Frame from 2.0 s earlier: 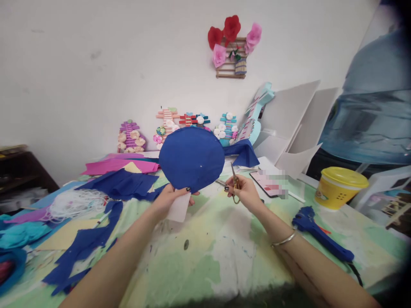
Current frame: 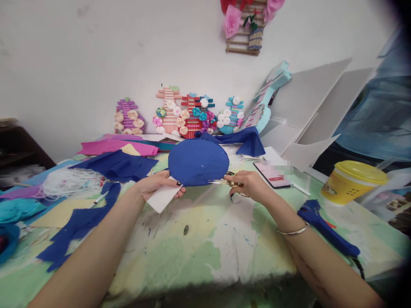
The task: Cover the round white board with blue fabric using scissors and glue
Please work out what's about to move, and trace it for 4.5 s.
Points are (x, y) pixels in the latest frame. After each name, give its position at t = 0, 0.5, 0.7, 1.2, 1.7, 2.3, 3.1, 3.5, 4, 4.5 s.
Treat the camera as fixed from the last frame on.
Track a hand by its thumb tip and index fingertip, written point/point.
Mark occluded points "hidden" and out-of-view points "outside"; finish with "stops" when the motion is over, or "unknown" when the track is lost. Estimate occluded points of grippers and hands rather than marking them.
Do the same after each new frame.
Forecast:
round board covered in blue fabric with white handle: (197, 163) (194, 158) (194, 157) (196, 158) (195, 156) (193, 152) (196, 152) stops
gold-handled scissors: (230, 184) (230, 181) (229, 182) (227, 184) (227, 183) (227, 179) (228, 178) (226, 179) (226, 180) (238, 170)
left hand: (182, 185)/(182, 181) (183, 182)/(183, 177) (183, 181)/(183, 176) (185, 182)/(184, 177) (188, 180)/(186, 176) (196, 178)/(193, 176) (201, 179)/(199, 176) stops
right hand: (230, 189)/(221, 180) (226, 193)/(225, 177) (224, 193)/(223, 179) (222, 195)/(222, 182) (221, 193)/(222, 180) (220, 186)/(224, 175) (221, 184)/(226, 174) (218, 186)/(224, 174) (220, 184)/(224, 175) (229, 173)/(235, 174)

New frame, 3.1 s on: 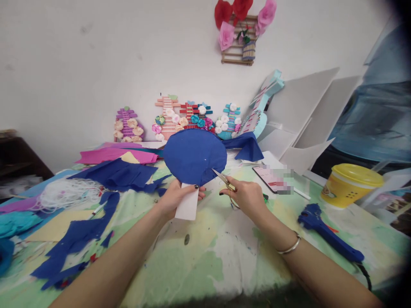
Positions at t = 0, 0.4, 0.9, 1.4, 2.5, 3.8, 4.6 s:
round board covered in blue fabric with white handle: (195, 159) (196, 160) (197, 160) (197, 158) (205, 160) (205, 160) (201, 159)
gold-handled scissors: (228, 184) (226, 185) (225, 186) (237, 176) (243, 173) (246, 172) (258, 170)
left hand: (201, 186)/(199, 183) (203, 188)/(200, 185) (203, 189)/(200, 184) (201, 188)/(197, 184) (203, 189)/(198, 191) (203, 190)/(199, 192) (199, 187)/(193, 192)
right hand: (221, 190)/(225, 181) (218, 192)/(224, 180) (220, 191)/(223, 181) (229, 179)/(234, 180) (239, 180)/(239, 175) (241, 175)/(243, 177) (249, 164)/(250, 172)

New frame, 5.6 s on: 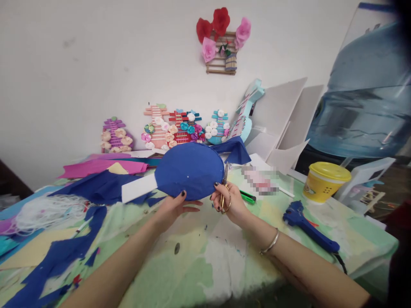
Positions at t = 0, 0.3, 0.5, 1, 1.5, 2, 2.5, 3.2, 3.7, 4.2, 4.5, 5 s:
round board covered in blue fabric with white handle: (188, 172) (176, 172) (175, 178) (181, 187) (183, 188) (183, 188) (181, 187) (159, 192) (150, 216) (150, 217) (151, 216) (160, 221)
gold-handled scissors: (225, 188) (215, 190) (215, 194) (209, 206) (208, 206) (209, 205) (216, 189) (217, 187) (209, 195) (208, 195) (210, 194) (218, 187)
left hand: (188, 189)/(195, 188) (173, 184)/(173, 182) (169, 186)/(170, 185) (171, 192)/(172, 190) (172, 193)/(173, 191) (172, 193)/(175, 191) (169, 191)/(170, 189) (174, 210)/(161, 196) (176, 235)/(162, 223) (175, 236)/(163, 226) (177, 237)/(167, 230) (176, 246)/(166, 240)
right hand: (214, 182)/(216, 190) (204, 200)/(216, 198) (207, 209)/(215, 193) (205, 208)/(212, 200) (206, 207)/(213, 202) (208, 203)/(214, 203) (206, 204)/(219, 191) (216, 197)/(215, 191) (208, 204)/(207, 199) (207, 203)/(208, 200) (210, 201)/(210, 200) (219, 198)/(219, 191)

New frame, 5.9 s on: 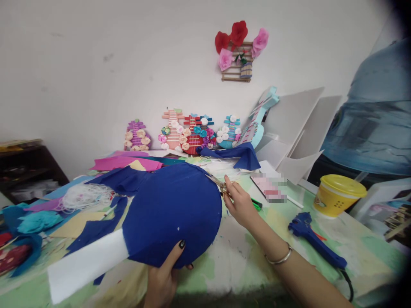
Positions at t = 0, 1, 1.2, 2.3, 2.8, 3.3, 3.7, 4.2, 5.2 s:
round board covered in blue fabric with white handle: (170, 217) (176, 219) (177, 219) (179, 220) (178, 220) (178, 221) (180, 220) (185, 222) (184, 223)
left hand: (189, 250)/(178, 246) (185, 245)/(178, 240) (185, 243)/(177, 239) (188, 244)/(180, 239) stops
right hand: (225, 193)/(222, 175) (228, 195)/(223, 178) (228, 194)/(222, 178) (230, 198)/(222, 177) (229, 196)/(222, 175) (229, 193)/(223, 175) (231, 190)/(227, 176) (234, 191)/(227, 174) (235, 189)/(227, 177)

